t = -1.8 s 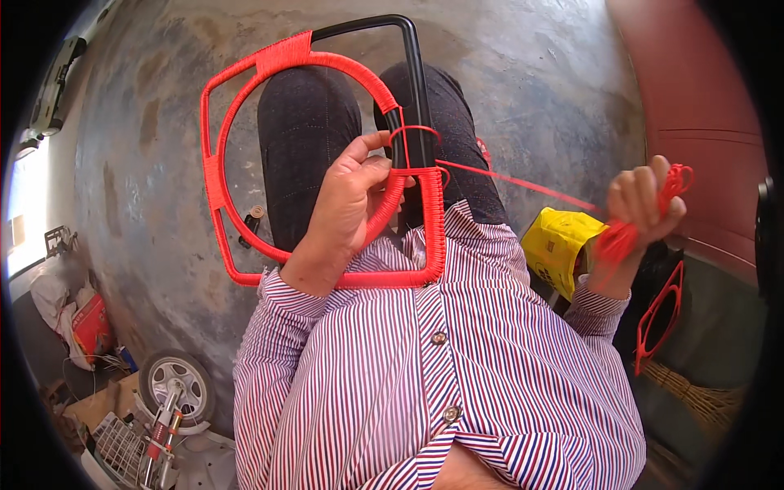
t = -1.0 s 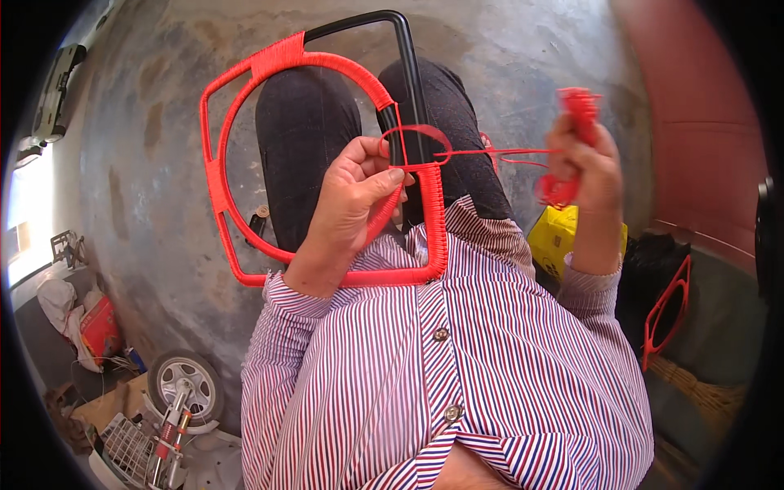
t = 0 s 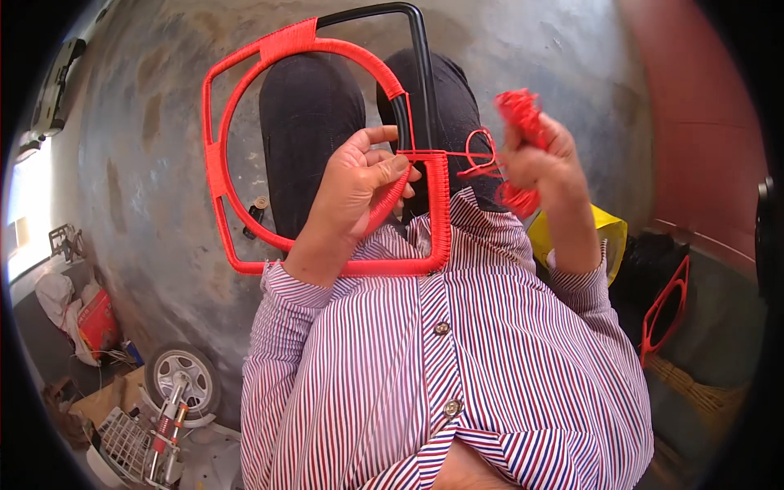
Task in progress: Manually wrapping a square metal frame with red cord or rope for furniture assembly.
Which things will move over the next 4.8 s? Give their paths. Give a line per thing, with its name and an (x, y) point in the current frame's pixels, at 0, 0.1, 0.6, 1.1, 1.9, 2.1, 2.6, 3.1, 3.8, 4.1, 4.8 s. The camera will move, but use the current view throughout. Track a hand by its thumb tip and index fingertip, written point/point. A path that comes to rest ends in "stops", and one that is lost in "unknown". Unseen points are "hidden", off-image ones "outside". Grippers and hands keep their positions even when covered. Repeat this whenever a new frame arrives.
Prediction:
bundle of red cord: (522, 153) (556, 138) (601, 178) (569, 171) (512, 163) (623, 141) (510, 139) (502, 150) (498, 166) (500, 167) (405, 114)
left hand: (402, 157)/(401, 144) (398, 151)/(404, 141) (380, 130)/(404, 129) (386, 139)/(395, 141) (340, 133)/(362, 127) (358, 129)/(374, 114) (383, 149)/(408, 133) (385, 154)/(404, 154) (392, 155)/(403, 154) (395, 156)/(408, 152) (383, 141)/(381, 133)
right hand: (513, 157)/(509, 138) (549, 132)/(543, 121) (612, 164)/(599, 143) (447, 142)/(437, 113) (524, 155)/(525, 151) (636, 120)/(624, 134) (493, 132)/(486, 137) (483, 151)/(496, 163) (483, 184)/(491, 197) (487, 176)/(489, 181) (417, 115)/(413, 87)

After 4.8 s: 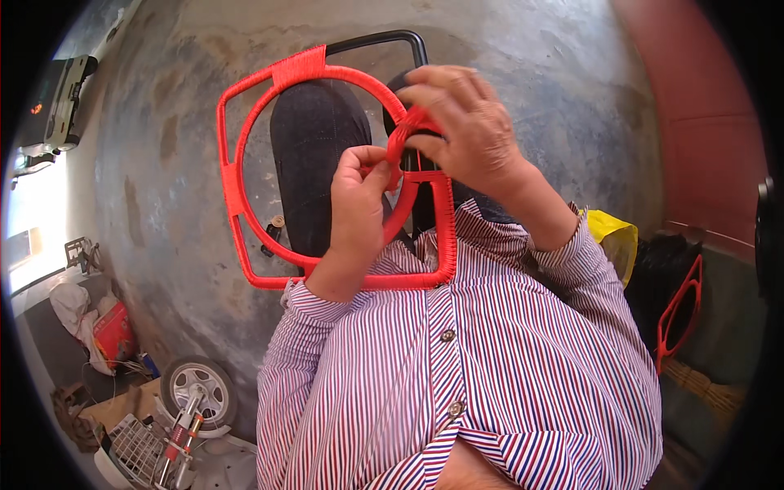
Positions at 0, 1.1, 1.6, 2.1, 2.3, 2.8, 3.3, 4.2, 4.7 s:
bundle of red cord: (407, 132) (638, 156) (509, 155) (541, 145) (631, 147) (511, 198) (456, 166) (502, 178) (596, 131)
left hand: (388, 159)/(386, 152) (401, 167)/(413, 154) (410, 176)/(410, 172) (407, 170)/(406, 161) (398, 160)/(405, 159) (385, 154)/(409, 151) (394, 160)/(406, 157) (362, 154)/(377, 148) (389, 149)/(417, 140)
right hand: (418, 133)/(411, 107) (674, 151)/(652, 133) (487, 159)/(488, 145) (535, 143)/(525, 129) (639, 115)/(628, 114) (523, 211)/(501, 190) (441, 178)/(443, 156) (523, 172)/(525, 171) (607, 107)/(596, 112)

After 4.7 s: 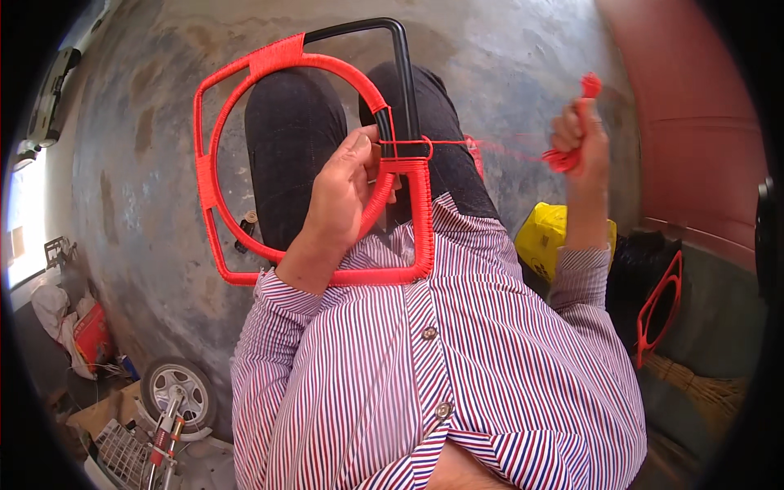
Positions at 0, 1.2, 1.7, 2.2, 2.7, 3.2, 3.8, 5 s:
bundle of red cord: (576, 126) (484, 140) (485, 142) (488, 152) (469, 71) (389, 98) (498, 153) (509, 141)
left hand: (364, 140)/(393, 132) (370, 162)/(389, 161) (376, 165)/(395, 166) (379, 166)/(393, 171) (343, 140)/(366, 127) (379, 153)/(373, 142) (379, 154)/(390, 144) (385, 151)/(393, 150)
right hand: (588, 103)/(577, 107) (490, 107)/(494, 145) (485, 115)/(495, 151) (488, 123)/(485, 148) (473, 96)/(468, 72) (433, 119)/(438, 91) (548, 159)/(535, 154) (504, 133)/(494, 119)

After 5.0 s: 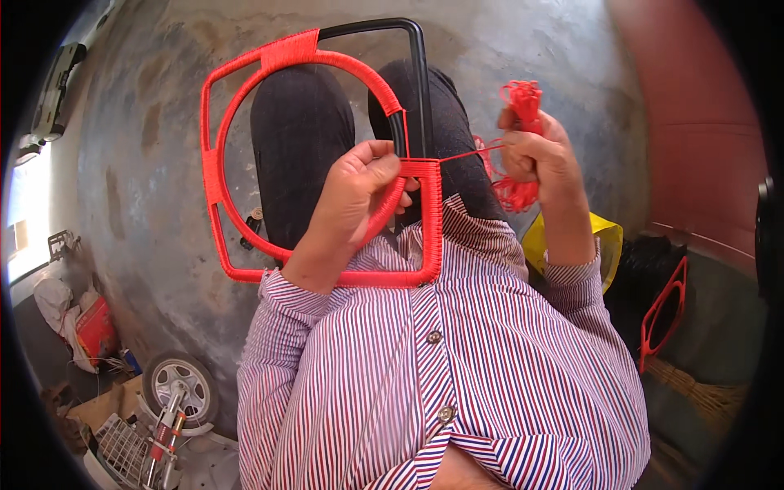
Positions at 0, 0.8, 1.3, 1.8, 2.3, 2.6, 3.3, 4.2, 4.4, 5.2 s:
bundle of red cord: (521, 145) (449, 183) (389, 173) (602, 133) (494, 127) (501, 140) (477, 141) (473, 146) stops
left hand: (395, 151)/(403, 150) (394, 150)/(403, 145) (366, 151)/(378, 160) (354, 133)/(375, 132) (368, 136)/(400, 136) (373, 154)/(400, 145) (359, 158)/(378, 138) (376, 166)/(389, 156) (379, 171)/(391, 159) (396, 181)/(418, 167)
right hand: (516, 136)/(506, 121) (451, 192)/(439, 163) (410, 157)/(396, 127) (614, 111)/(602, 112) (489, 121)/(483, 120) (481, 143)/(482, 151) (482, 105)/(488, 134) (469, 118)/(480, 147) stops

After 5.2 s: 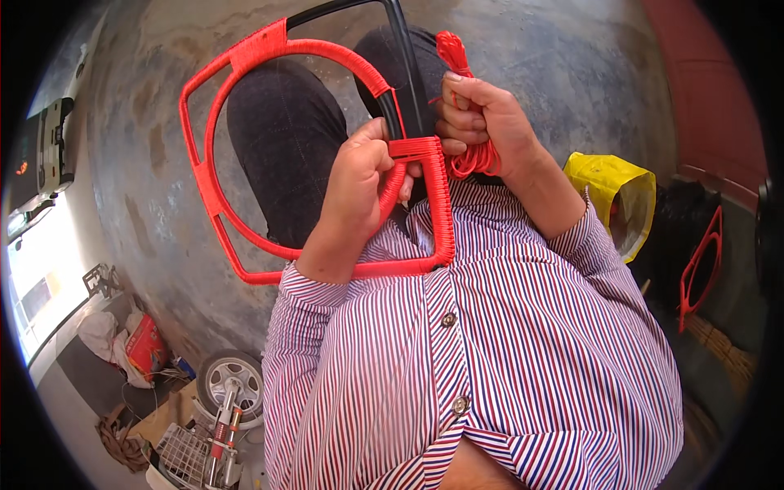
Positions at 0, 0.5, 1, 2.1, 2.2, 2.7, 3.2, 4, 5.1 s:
square metal frame with inner ring, partly wrapped in red: (311, 143) (311, 145) (311, 146) (304, 152) (305, 156) (305, 154) (308, 153) (304, 153) (299, 157)
bundle of red cord: (463, 107) (460, 108) (458, 108) (505, 102) (538, 92) (350, 136) (356, 104) (482, 120) (683, 123)
left hand: (388, 157)/(410, 137) (388, 152)/(409, 138) (385, 144)/(410, 135) (385, 134)/(400, 136) (380, 140)/(396, 143) (357, 129)/(351, 103) (385, 139)/(388, 111) (385, 144)/(389, 133) (352, 116)/(379, 118)
right hand: (451, 75)/(473, 107) (449, 78)/(468, 108) (447, 79)/(466, 109) (508, 64)/(498, 84) (533, 61)/(521, 74) (386, 118)/(359, 92) (427, 140)/(422, 117) (468, 111)/(460, 101) (708, 105)/(694, 88)

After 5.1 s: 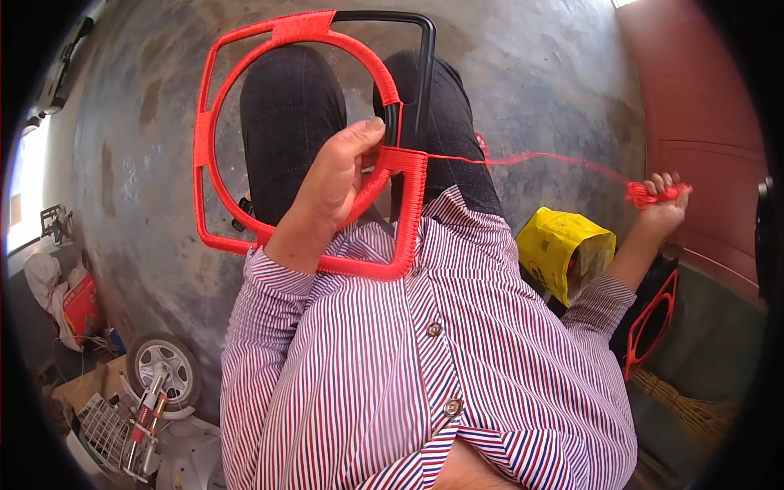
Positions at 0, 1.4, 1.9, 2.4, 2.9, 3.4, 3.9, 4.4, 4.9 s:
bundle of red cord: (653, 194) (415, 113) (617, 173) (458, 152) (513, 162) (513, 168) (486, 111) (409, 95) (473, 139)
left hand: (373, 120)/(395, 130) (347, 131)/(362, 126) (359, 115)/(376, 107) (374, 133)/(406, 131) (378, 147)/(398, 149) (378, 149)/(401, 141) (376, 138)/(404, 134) (381, 139)/(382, 127) (386, 142)/(394, 131)
right hand: (680, 180)/(670, 164) (421, 134)/(416, 110) (644, 159)/(626, 153) (460, 162)/(462, 166) (497, 169)/(505, 181) (500, 177)/(504, 194) (490, 117)/(490, 104) (443, 113)/(448, 77) (487, 145)/(489, 140)

